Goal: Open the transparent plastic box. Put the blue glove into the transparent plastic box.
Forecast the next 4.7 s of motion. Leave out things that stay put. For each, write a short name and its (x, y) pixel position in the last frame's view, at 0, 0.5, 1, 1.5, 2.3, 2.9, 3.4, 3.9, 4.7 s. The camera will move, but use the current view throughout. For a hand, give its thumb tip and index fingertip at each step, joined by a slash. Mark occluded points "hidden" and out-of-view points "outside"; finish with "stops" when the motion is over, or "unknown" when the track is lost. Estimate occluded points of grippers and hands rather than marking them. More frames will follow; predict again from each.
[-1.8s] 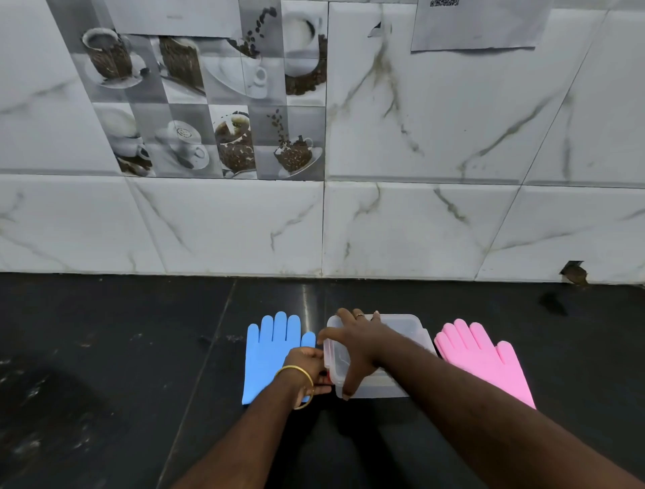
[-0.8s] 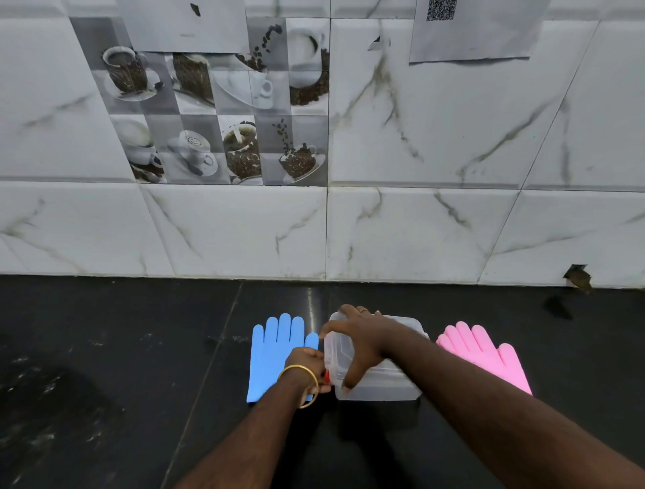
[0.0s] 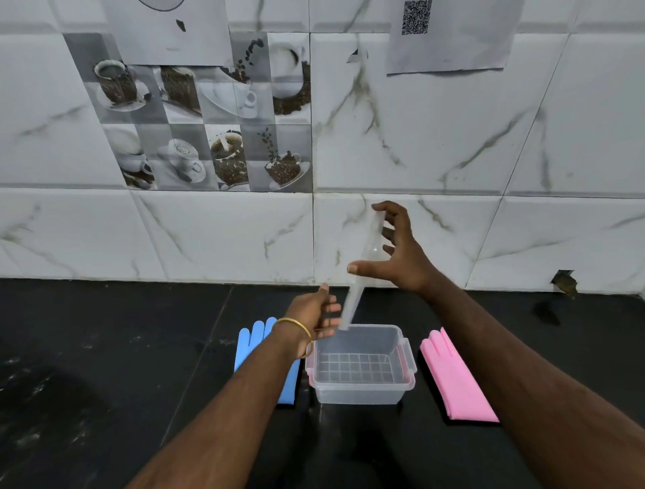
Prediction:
transparent plastic lid: (362, 270) (356, 284) (354, 308) (352, 319) stops
blue rubber glove: (258, 348) (258, 348) (258, 348) (258, 348) (268, 361) (264, 363) (264, 268) (350, 293) (369, 324)
left hand: (328, 287)/(338, 302) (315, 298)/(314, 292) (322, 284)/(317, 312) (318, 302)/(315, 325) (264, 369)/(232, 357) (261, 370)/(253, 368) (277, 267)/(268, 264) (346, 285)/(342, 283) (354, 332)/(345, 320)
right hand: (350, 269)/(370, 210) (396, 268)/(390, 271) (391, 293)/(391, 316) (385, 301)/(390, 324) (356, 308)/(381, 293) (357, 323)/(377, 304) (330, 301)/(352, 294) (363, 298)/(362, 284) (377, 326)/(385, 313)

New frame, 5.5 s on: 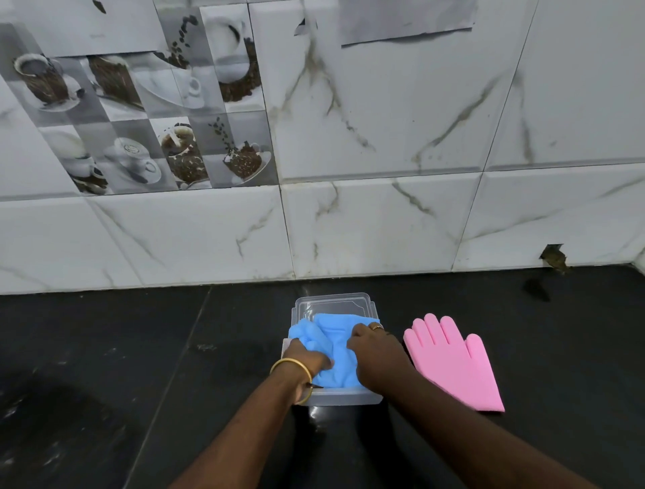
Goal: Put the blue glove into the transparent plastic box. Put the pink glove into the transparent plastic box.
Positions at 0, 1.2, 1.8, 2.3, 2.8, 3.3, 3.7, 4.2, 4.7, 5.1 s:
blue rubber glove: (336, 350) (339, 364) (339, 365) (337, 365) (337, 364) (340, 378) stops
pink rubber glove: (455, 364) (455, 364) (455, 364) (455, 364) (455, 364) (455, 364) (456, 369) (445, 365) (458, 359) (472, 336)
left hand: (334, 364)/(325, 346) (324, 378)/(329, 347) (326, 384)/(333, 347) (323, 382)/(332, 348) (323, 382)/(331, 347) (360, 349)/(357, 333) (446, 354)/(427, 337) (447, 384)/(416, 375) (465, 362)/(457, 362) (472, 325)/(462, 327)
right hand: (363, 355)/(355, 351) (357, 354)/(344, 341) (354, 356)/(345, 347) (352, 360)/(344, 350) (356, 363)/(345, 349) (371, 336)/(364, 339) (456, 325)/(453, 319) (473, 379)/(486, 359) (486, 380)/(491, 366) (506, 348)/(476, 368)

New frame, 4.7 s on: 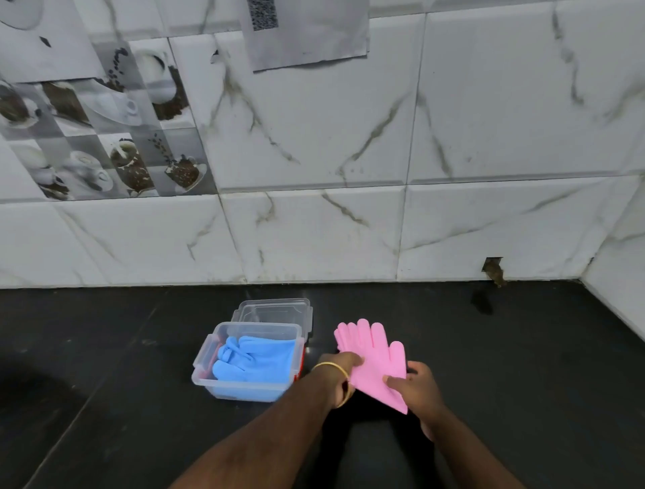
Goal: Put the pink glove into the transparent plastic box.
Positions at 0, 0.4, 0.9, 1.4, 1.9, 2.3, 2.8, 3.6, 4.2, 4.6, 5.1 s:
pink rubber glove: (374, 364) (382, 341) (323, 300) (230, 270) (256, 333) (259, 347) (254, 353) (253, 356) (261, 359) stops
left hand: (366, 365)/(361, 365) (372, 329)/(364, 331) (309, 312)/(306, 307) (199, 300)/(253, 316) (217, 328)/(228, 332) (227, 341)/(233, 342) (228, 351)/(229, 350) (230, 351)/(225, 347) (230, 374)/(249, 336) (234, 378)/(250, 341) (241, 376)/(258, 339)
right hand: (388, 384)/(401, 372) (397, 352)/(379, 372) (310, 303)/(321, 288) (225, 278)/(229, 271) (267, 333)/(271, 328) (279, 351)/(290, 342) (272, 348)/(268, 337) (270, 353)/(269, 347) (273, 357)/(269, 339) (275, 354)/(270, 338) (270, 348)/(269, 337)

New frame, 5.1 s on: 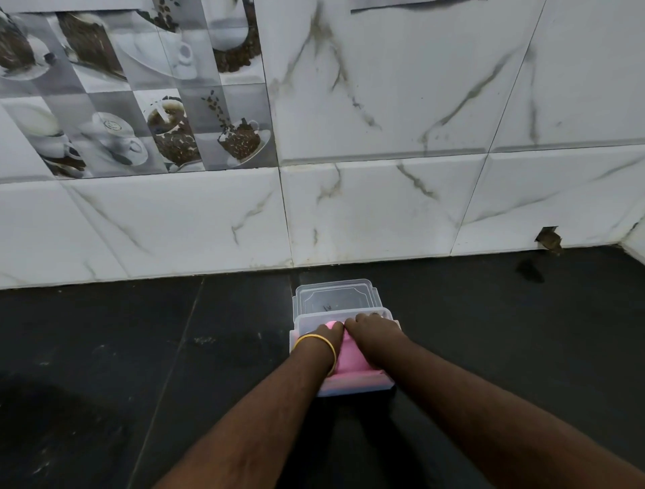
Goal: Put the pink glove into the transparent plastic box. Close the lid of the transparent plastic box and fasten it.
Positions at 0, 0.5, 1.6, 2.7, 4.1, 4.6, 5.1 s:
transparent plastic lid: (337, 298) (337, 298) (337, 298) (339, 299) (348, 263) (347, 333) (347, 341)
pink rubber glove: (349, 352) (350, 352) (360, 370) (338, 349) stops
left hand: (335, 367)/(339, 327) (335, 369)/(336, 329) (329, 374)/(332, 335) (299, 286)/(307, 289) (294, 266)/(287, 269) (294, 338)/(285, 330) (298, 350)/(291, 340)
right hand: (362, 335)/(352, 323) (361, 337)/(353, 325) (374, 351)/(358, 332) (364, 273)/(369, 271) (402, 241)/(406, 245) (397, 330)/(414, 317) (399, 337)/(409, 326)

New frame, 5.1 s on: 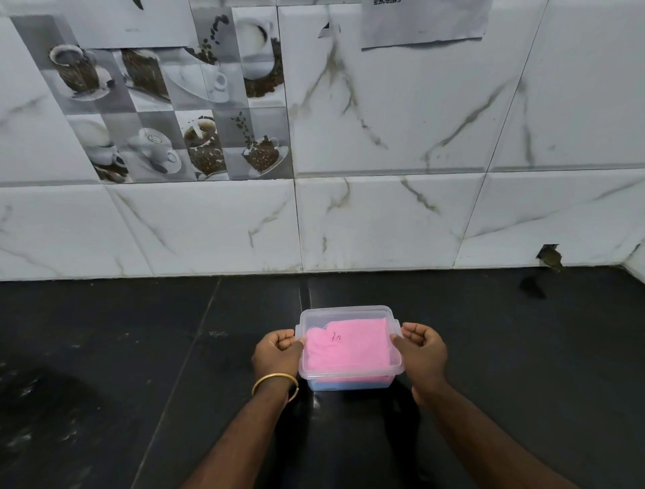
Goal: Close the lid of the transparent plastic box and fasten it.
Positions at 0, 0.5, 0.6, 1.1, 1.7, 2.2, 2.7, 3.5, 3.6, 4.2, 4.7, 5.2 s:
transparent plastic lid: (349, 341) (341, 329) stops
transparent plastic box with red latches: (350, 357) (350, 357) (350, 357) (350, 357) (350, 357) (350, 357) (339, 340) (339, 340) (339, 341) (341, 341) (342, 342) (347, 343)
left hand: (302, 345)/(296, 335) (306, 321)/(291, 311) (323, 321)/(303, 299) (332, 323)/(313, 295) (333, 325)/(314, 297) (324, 322)/(313, 297) (307, 322)/(305, 345) (305, 324)/(291, 315) (305, 325)/(291, 314) (302, 321)/(289, 307) (357, 329)/(342, 293) (370, 353)/(343, 299)
right hand: (395, 337)/(405, 328) (379, 318)/(390, 306) (365, 315)/(381, 293) (346, 317)/(358, 290) (347, 319)/(359, 293) (338, 320)/(337, 295) (338, 320)/(337, 295) (337, 319)/(337, 294) (337, 319)/(336, 294) (338, 320)/(337, 295) (365, 312)/(357, 294) (384, 329)/(383, 353)

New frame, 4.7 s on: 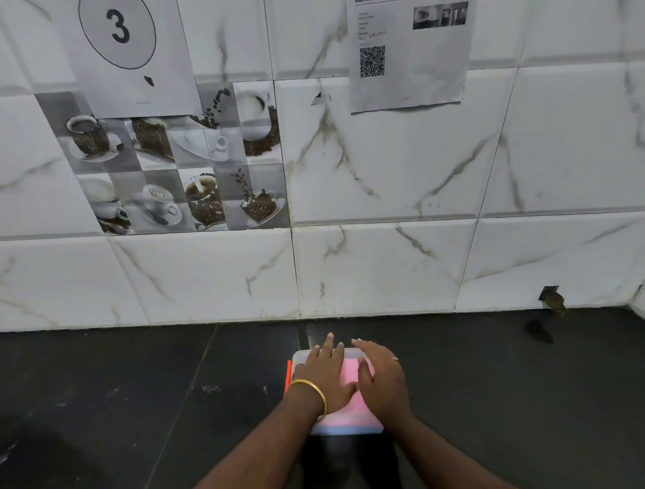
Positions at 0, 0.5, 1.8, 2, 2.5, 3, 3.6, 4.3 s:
transparent plastic lid: (341, 384) (344, 385) (340, 385) (342, 386) (341, 386) (340, 384) (333, 336) (332, 314)
transparent plastic box with red latches: (342, 397) (347, 399) (343, 399) (345, 400) (342, 400) (340, 398) (332, 347) (332, 323)
left hand: (356, 383)/(341, 342) (371, 410)/(342, 349) (373, 411)/(340, 353) (373, 412)/(341, 351) (358, 413)/(330, 362) (316, 415)/(282, 380) (313, 357)/(283, 335) (314, 334)/(290, 320)
right hand: (365, 364)/(355, 344) (385, 383)/(386, 409) (386, 380)/(391, 376) (388, 382)/(394, 376) (379, 388)/(403, 362) (363, 412)/(398, 382) (350, 354)/(377, 339) (347, 331)/(369, 317)

